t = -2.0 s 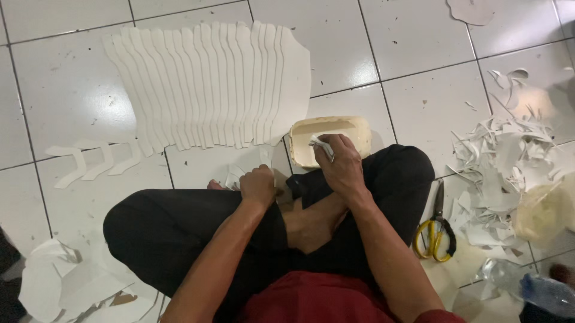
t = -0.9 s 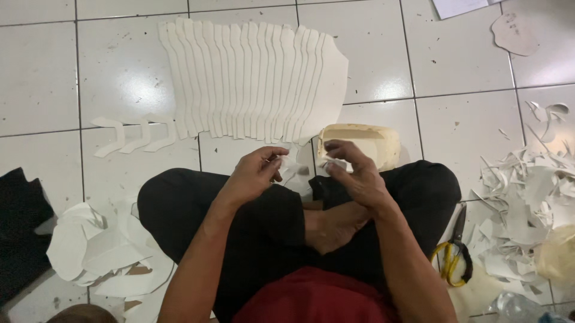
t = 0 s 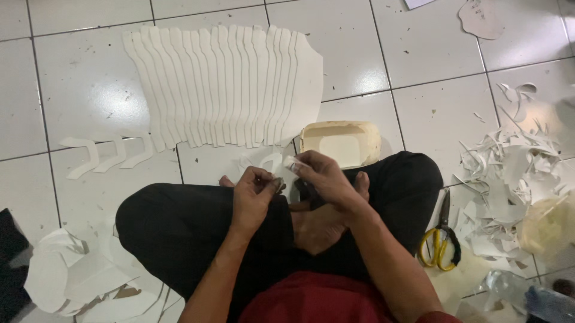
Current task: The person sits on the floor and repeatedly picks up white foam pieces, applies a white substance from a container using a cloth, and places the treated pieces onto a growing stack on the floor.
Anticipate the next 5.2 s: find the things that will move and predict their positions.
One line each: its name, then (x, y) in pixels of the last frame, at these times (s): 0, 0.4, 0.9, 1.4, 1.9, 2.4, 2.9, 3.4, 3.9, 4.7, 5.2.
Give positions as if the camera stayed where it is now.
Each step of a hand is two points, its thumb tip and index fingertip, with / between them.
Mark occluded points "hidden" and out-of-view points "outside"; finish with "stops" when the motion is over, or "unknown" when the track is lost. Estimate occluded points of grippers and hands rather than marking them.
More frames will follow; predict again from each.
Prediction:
small folded white cloth: (293, 164) (331, 150) (333, 145) (317, 165) (316, 170) (331, 147) (334, 144) (320, 159) (321, 151) (330, 148) (313, 170)
U-shaped white foam piece: (274, 166) (269, 159) (288, 149) (301, 157) (301, 159) (295, 159) (295, 157) (300, 160) (299, 159) (291, 158) (298, 162)
left hand: (276, 181)/(268, 180) (271, 167)/(270, 155) (290, 161)/(290, 142) (300, 168)/(301, 145) (298, 169)/(302, 145) (293, 165)/(294, 145) (293, 160)/(293, 140) (294, 164)/(296, 145) (294, 166)/(295, 147) (286, 163)/(293, 147) (294, 169)/(302, 150)
right hand: (290, 167)/(289, 163) (333, 152)/(334, 147) (331, 147)/(333, 137) (312, 166)/(311, 158) (312, 172)/(311, 164) (332, 150)/(333, 145) (330, 144)/(332, 138) (317, 160)/(319, 154) (318, 153)/(320, 145) (325, 150)/(327, 141) (309, 172)/(310, 165)

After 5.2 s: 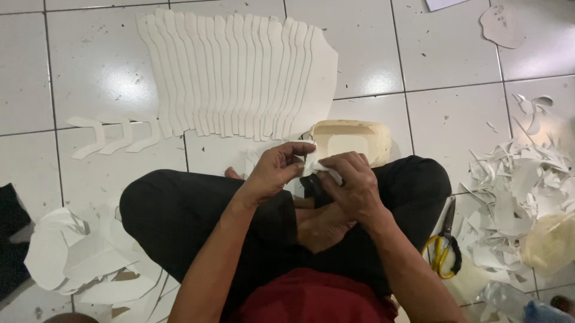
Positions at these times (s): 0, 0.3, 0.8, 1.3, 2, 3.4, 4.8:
small folded white cloth: (324, 169) (330, 153) (334, 153) (328, 156) (324, 158) (327, 166) (322, 159)
U-shaped white foam piece: (309, 160) (308, 160) (292, 150) (300, 152) (307, 159) stops
left hand: (304, 166)/(313, 147) (302, 169)/(310, 150) (293, 159)/(297, 145) (298, 158)/(304, 141) (304, 169)/(310, 149) (301, 164)/(308, 143) (304, 168)/(308, 145)
right hand: (319, 170)/(321, 164) (327, 153)/(327, 147) (337, 157)/(337, 152) (326, 160)/(327, 151) (321, 160)/(321, 153) (322, 166)/(322, 159) (319, 161)/(318, 153)

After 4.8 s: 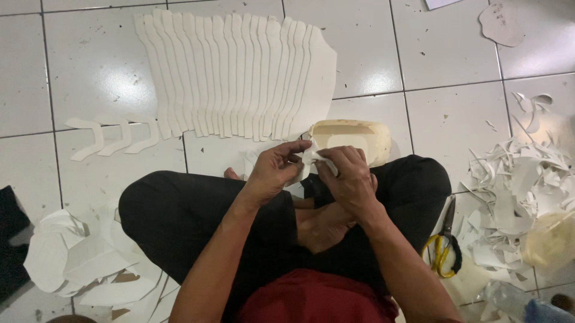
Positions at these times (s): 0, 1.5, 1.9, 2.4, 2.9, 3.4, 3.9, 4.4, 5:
small folded white cloth: (321, 159) (313, 158) (311, 147) (368, 137) (366, 143) (358, 141) stops
U-shaped white foam piece: (307, 158) (305, 164) (296, 157) (83, 133) (52, 150) (58, 142) (60, 142) (62, 139) (72, 143)
left hand: (303, 168)/(307, 145) (301, 173)/(299, 152) (291, 181)/(290, 174) (123, 130)/(104, 114) (51, 151)/(23, 143) (65, 155)/(68, 158) (67, 154)/(68, 154) (59, 151)/(52, 148) (149, 131)/(153, 122)
right hand: (318, 161)/(317, 153) (312, 164)/(311, 158) (309, 147)/(310, 143) (365, 132)/(370, 134) (360, 138)/(370, 139) (353, 138)/(361, 134) (354, 137)/(362, 134) (356, 138)/(364, 138) (354, 141)/(360, 133)

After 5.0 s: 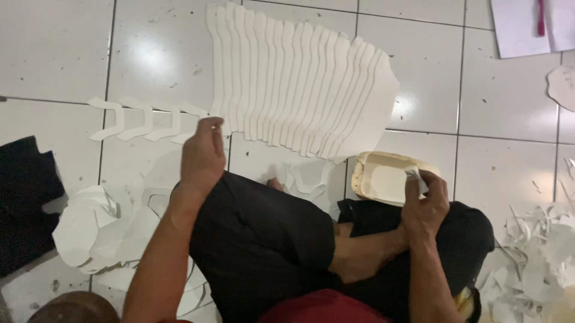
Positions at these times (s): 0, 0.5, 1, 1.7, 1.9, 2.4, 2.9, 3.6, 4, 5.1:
small folded white cloth: (416, 178) (419, 181) (421, 185) (396, 182) (382, 179) (388, 178) (392, 208) (391, 216) (406, 195) (384, 201)
U-shaped white foam piece: (291, 176) (318, 173) (327, 184) (332, 185) (336, 186) (360, 183) (379, 193) (383, 200) (376, 200) (370, 198)
left hand: (216, 131)/(219, 122) (312, 197)/(315, 179) (329, 181)/(318, 188) (306, 181)/(331, 174) (335, 199)/(333, 179) (358, 194)/(359, 177) (371, 204)/(378, 181) (372, 209)/(381, 184) (367, 214)/(374, 184) (366, 195)/(370, 179)
right hand: (412, 179)/(419, 173) (415, 180)/(421, 176) (417, 184)/(422, 179) (392, 182)/(395, 175) (383, 183)/(384, 178) (385, 182)/(387, 174) (386, 211)/(390, 201) (386, 215)/(388, 207) (399, 193)/(406, 188) (381, 204)/(382, 196)

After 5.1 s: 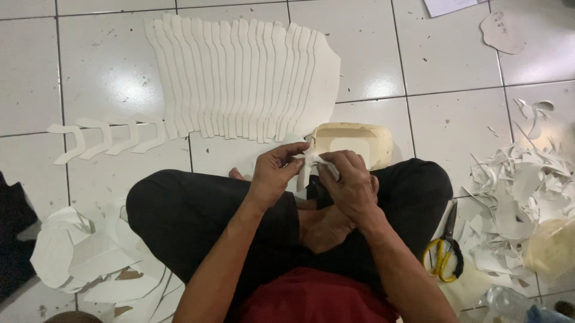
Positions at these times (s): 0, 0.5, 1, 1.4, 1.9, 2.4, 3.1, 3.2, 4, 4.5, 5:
small folded white cloth: (322, 162) (323, 163) (338, 152) (338, 152) (339, 161) (321, 173) (336, 154) (336, 154) (318, 169) (338, 151) (341, 151)
U-shaped white foam piece: (307, 161) (307, 168) (293, 160) (291, 156) (300, 158) (306, 161) (296, 158) (298, 155) (304, 159) (297, 158) (300, 158)
left hand: (304, 160)/(306, 145) (308, 166)/(308, 148) (294, 167)/(296, 152) (293, 167)/(297, 153) (294, 163)/(299, 148) (301, 168)/(307, 148) (294, 167)/(297, 151) (294, 166)/(297, 152) (299, 165)/(302, 149) (295, 168)/(299, 158) (294, 166)/(299, 154)
right hand: (319, 166)/(319, 158) (322, 164)/(323, 157) (337, 155)/(340, 149) (340, 155)/(342, 151) (333, 161)/(336, 152) (315, 174)/(316, 167) (337, 157)/(340, 152) (340, 160)/(340, 156) (311, 173)/(313, 163) (333, 154)/(336, 147) (340, 154)/(341, 148)

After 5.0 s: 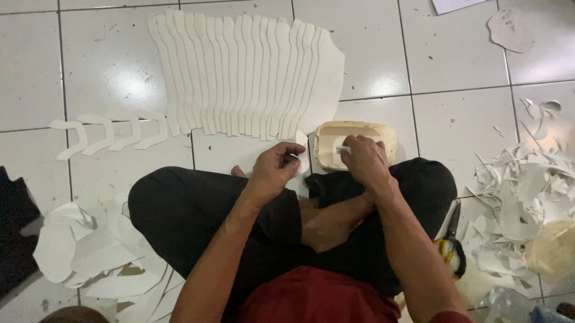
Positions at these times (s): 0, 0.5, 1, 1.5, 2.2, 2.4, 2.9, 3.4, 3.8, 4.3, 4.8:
small folded white cloth: (344, 150) (327, 168) (338, 151) (339, 152) (324, 171) (327, 160) (331, 160) (315, 172) (309, 164) (322, 171) (311, 173)
U-shaped white foam piece: (303, 156) (309, 161) (307, 164) (305, 158) (311, 159) (310, 165) (311, 162) (300, 151) (293, 143) (124, 124) (55, 152)
left hand: (297, 164)/(302, 152) (304, 166)/(310, 149) (303, 171)/(308, 154) (303, 168)/(307, 149) (306, 167)/(311, 146) (306, 169)/(312, 147) (306, 172)/(308, 148) (295, 151)/(281, 135) (286, 143)/(268, 131) (114, 128)/(87, 119) (45, 156)/(22, 148)
right hand: (343, 153)/(344, 147) (322, 170)/(323, 163) (331, 153)/(335, 145) (340, 154)/(341, 148) (318, 172)/(319, 164) (325, 161)/(325, 155) (327, 163)/(331, 154) (310, 177)/(313, 164) (306, 169)/(306, 157) (316, 174)/(319, 165) (307, 176)/(308, 167)

